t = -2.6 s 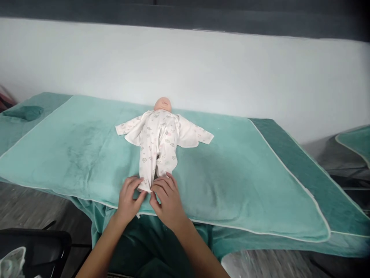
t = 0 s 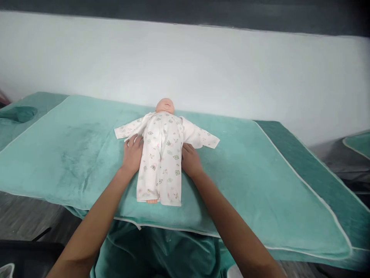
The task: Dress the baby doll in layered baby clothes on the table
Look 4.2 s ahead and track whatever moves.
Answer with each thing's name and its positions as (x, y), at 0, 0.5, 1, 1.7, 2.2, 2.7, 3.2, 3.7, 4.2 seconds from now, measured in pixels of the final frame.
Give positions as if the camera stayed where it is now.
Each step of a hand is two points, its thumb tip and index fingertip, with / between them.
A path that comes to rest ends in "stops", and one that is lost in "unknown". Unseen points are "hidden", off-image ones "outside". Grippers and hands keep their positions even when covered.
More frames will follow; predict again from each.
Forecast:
white printed baby shirt: (186, 131) (186, 132) (189, 132) (186, 134) (188, 137) (184, 138) (172, 134) (169, 136) (165, 133)
white printed baby pants: (161, 161) (161, 161) (166, 159) (163, 168) stops
right hand: (181, 152)/(176, 150) (174, 154)/(170, 154) (174, 155)/(173, 156) (178, 162)/(176, 167) (187, 174)/(178, 176) (197, 150)/(198, 148) (166, 153)/(160, 151) (173, 155)/(175, 158) (177, 118)/(174, 123)

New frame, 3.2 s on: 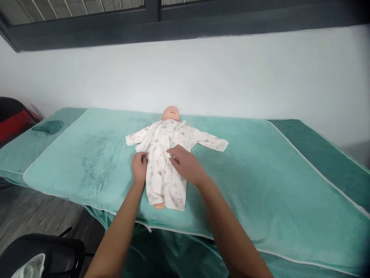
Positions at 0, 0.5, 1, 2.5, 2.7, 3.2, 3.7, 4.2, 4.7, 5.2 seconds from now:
left hand: (143, 160)/(147, 156) (142, 155)/(141, 151) (145, 142)/(140, 143) (163, 158)/(163, 161) (162, 154)/(161, 160) (165, 120)/(168, 121) (172, 118)/(174, 120) (173, 117)/(175, 118) stops
right hand: (173, 157)/(167, 155) (179, 159)/(182, 161) (182, 124)/(180, 129) (240, 215)/(244, 204) unknown

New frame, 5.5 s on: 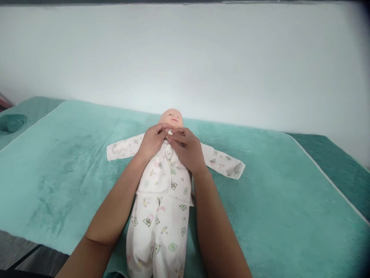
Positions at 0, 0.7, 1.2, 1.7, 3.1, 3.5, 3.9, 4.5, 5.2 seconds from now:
left hand: (170, 129)/(175, 129) (167, 133)/(172, 130) (167, 147)/(170, 148) (167, 144)/(168, 146) (166, 147)/(165, 146) (164, 167)/(165, 168) (164, 162)/(162, 163) (169, 162)/(170, 161) (171, 162)/(172, 156)
right hand: (170, 140)/(166, 139) (178, 134)/(173, 135) (169, 153)/(178, 158) (172, 148)/(173, 148) (167, 154)/(174, 159) (164, 174)/(171, 176) (171, 171)/(179, 177) (173, 168)/(173, 172) (167, 166)/(175, 164)

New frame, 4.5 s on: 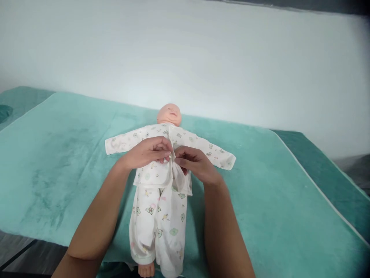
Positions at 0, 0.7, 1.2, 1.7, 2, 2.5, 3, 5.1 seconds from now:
left hand: (171, 153)/(172, 152) (173, 152)/(174, 147) (168, 154)/(169, 147) (169, 151)/(165, 143) (171, 153)/(166, 148) (165, 157)/(168, 148) (165, 157)/(164, 148) (158, 133)/(158, 141)
right hand: (175, 159)/(175, 162) (169, 157)/(176, 155) (169, 158)/(178, 156) (169, 158)/(177, 156) (170, 159)/(175, 157) (169, 159)/(175, 157) (169, 159)/(176, 158) outside

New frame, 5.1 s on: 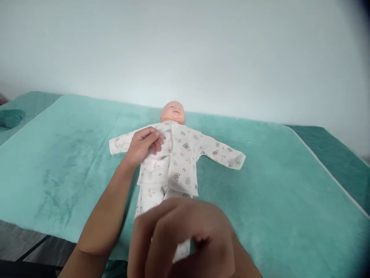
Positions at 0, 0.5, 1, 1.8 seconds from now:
left hand: (160, 132)/(161, 141) (134, 144)/(143, 130) (113, 146)/(114, 133) (130, 267)/(131, 250)
right hand: outside (191, 138)/(189, 131) (216, 150)/(218, 141) (182, 277)/(184, 265)

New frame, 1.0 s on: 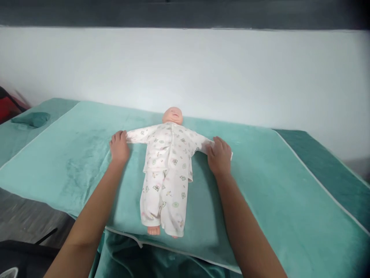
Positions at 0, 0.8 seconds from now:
left hand: (125, 141)/(126, 131) (137, 233)/(139, 220)
right hand: (209, 145)/(211, 139) (179, 238)/(181, 229)

